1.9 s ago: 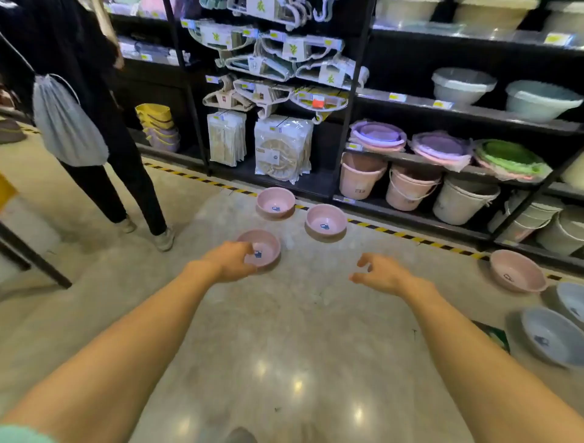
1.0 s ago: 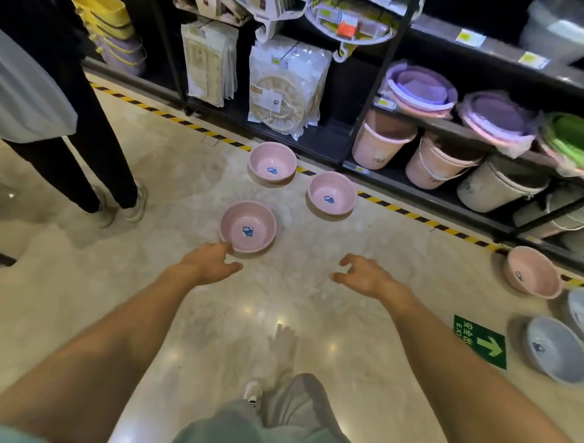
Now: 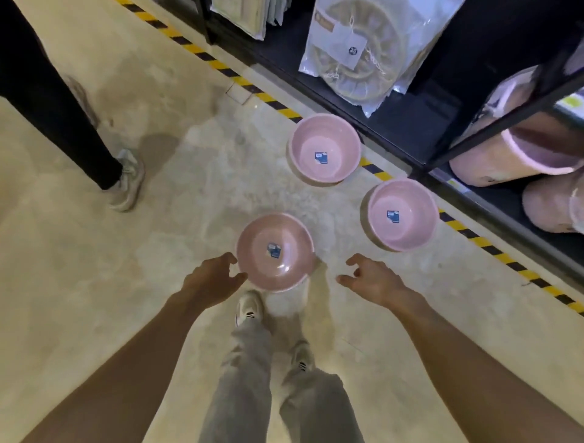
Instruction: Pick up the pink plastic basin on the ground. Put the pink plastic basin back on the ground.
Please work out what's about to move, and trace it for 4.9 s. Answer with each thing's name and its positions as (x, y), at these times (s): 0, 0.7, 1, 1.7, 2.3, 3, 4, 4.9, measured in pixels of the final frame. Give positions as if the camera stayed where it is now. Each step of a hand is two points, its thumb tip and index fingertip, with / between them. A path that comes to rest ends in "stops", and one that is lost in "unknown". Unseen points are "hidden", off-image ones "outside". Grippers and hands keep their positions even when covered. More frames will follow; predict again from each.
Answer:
pink plastic basin: (275, 252) (275, 252) (275, 253) (315, 193) (344, 122) (329, 148) (357, 146) (431, 208)
left hand: (247, 272)/(235, 262) (245, 255)/(234, 252) (242, 258)/(233, 256) (271, 184)/(259, 185) (296, 109)/(290, 102) (296, 139)/(289, 138) (328, 131)/(318, 132) (413, 178)/(404, 171)
right hand: (335, 276)/(347, 263) (310, 249)/(319, 243) (307, 255)/(313, 259) (352, 194)/(358, 204) (377, 133)/(383, 151) (359, 159)/(365, 166) (387, 165)/(391, 170) (452, 242)/(453, 250)

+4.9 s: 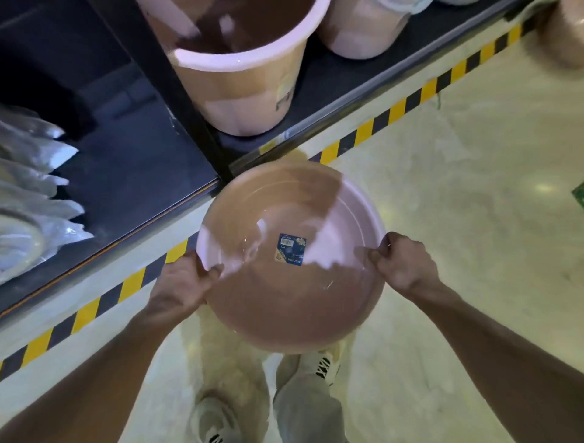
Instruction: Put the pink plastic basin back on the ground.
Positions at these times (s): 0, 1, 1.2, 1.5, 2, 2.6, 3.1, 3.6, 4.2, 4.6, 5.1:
pink plastic basin: (291, 256) (284, 251) (289, 243) (362, 195) hidden hidden hidden hidden hidden outside outside
left hand: (221, 261)/(202, 274) (230, 257)/(218, 250) (226, 242)/(219, 238) (248, 165)/(236, 173) unknown
right hand: (367, 248)/(383, 258) (335, 264)/(343, 259) (352, 257)/(354, 253) (489, 221)/(492, 227) unknown

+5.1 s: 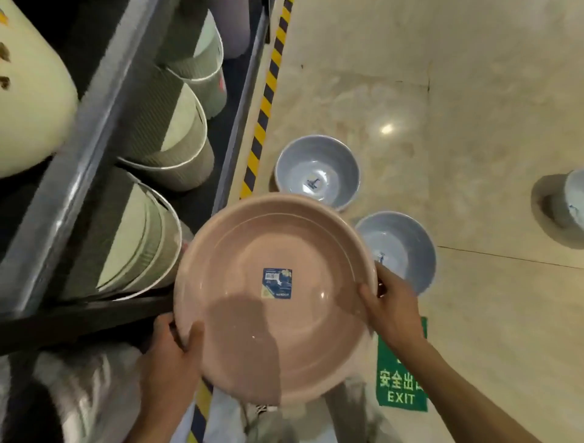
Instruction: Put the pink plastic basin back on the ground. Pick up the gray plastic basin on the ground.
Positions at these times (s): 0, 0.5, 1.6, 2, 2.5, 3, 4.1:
pink plastic basin: (276, 298) (258, 271) (265, 262) stops
gray plastic basin: (398, 251) (398, 251) (398, 251) (398, 251) (398, 251) (388, 257) (380, 169)
left hand: (198, 321)/(182, 318) (218, 295)/(207, 295) (236, 284)/(224, 273) (333, 251)/(330, 235) (373, 253)/(361, 241) (355, 250)/(340, 250) (326, 174)/(320, 179)
right hand: (359, 284)/(355, 276) (311, 260)/(312, 261) (321, 258)/(328, 252) (409, 259)/(417, 255) (466, 289)/(475, 292) (417, 279)/(423, 289) (434, 173)/(439, 183)

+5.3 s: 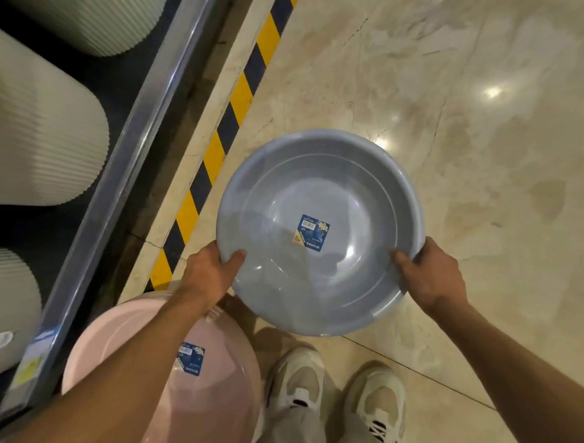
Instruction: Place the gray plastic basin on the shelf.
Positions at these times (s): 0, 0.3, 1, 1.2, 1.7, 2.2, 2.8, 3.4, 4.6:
gray plastic basin: (320, 232) (327, 234) outside hidden hidden hidden outside outside outside
left hand: (241, 247)/(230, 250) (243, 245)/(237, 252) outside unknown
right hand: (393, 248)/(408, 250) (407, 248)/(425, 255) unknown

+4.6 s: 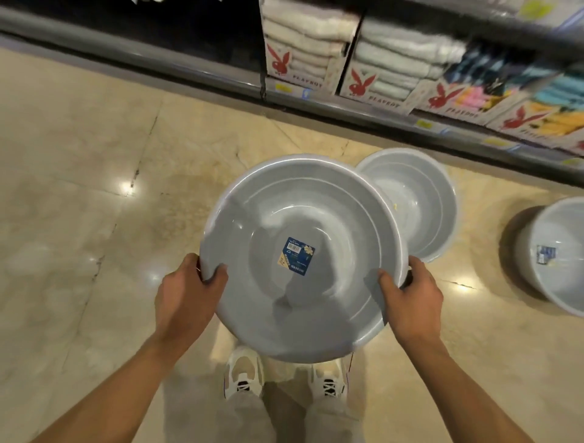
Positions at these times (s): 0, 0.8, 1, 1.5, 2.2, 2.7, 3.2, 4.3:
gray plastic basin: (304, 258) (541, 203) (491, 195) (422, 201) (409, 206) (562, 191) outside outside
left hand: (219, 265)/(203, 282) (421, 183)/(398, 194) (402, 182)/(378, 190) (366, 192)/(348, 197) (359, 198)/(349, 198) (491, 162)/(478, 160) outside (572, 216)/(565, 209)
right hand: (383, 269)/(393, 260) outside outside (473, 228)/(479, 231) (461, 229)/(464, 235) outside outside outside

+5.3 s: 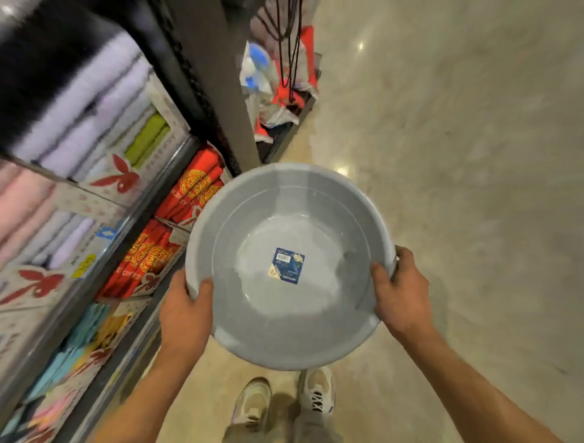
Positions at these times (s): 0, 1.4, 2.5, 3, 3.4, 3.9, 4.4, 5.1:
gray plastic basin: (291, 266) hidden hidden hidden hidden outside outside outside

